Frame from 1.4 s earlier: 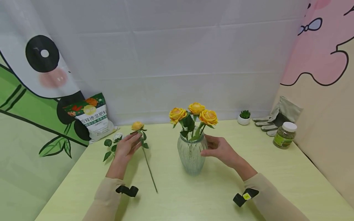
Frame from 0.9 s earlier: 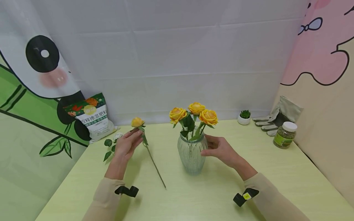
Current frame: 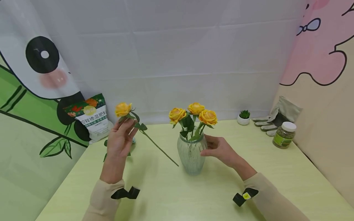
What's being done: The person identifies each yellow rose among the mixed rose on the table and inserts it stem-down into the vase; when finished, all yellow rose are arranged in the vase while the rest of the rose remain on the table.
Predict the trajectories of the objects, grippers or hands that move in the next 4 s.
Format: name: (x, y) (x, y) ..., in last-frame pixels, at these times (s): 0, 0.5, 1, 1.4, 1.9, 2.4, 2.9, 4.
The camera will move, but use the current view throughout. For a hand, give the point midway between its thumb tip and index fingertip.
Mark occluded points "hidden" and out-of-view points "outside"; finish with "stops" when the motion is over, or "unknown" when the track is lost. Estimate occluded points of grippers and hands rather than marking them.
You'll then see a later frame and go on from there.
yellow rose: (141, 130) (139, 128) (130, 118) (131, 111) (134, 109) (150, 114) (161, 119) (175, 126)
left hand: (126, 119) (124, 116) (112, 107) (111, 101) (115, 100) (134, 106) (146, 111) (164, 116)

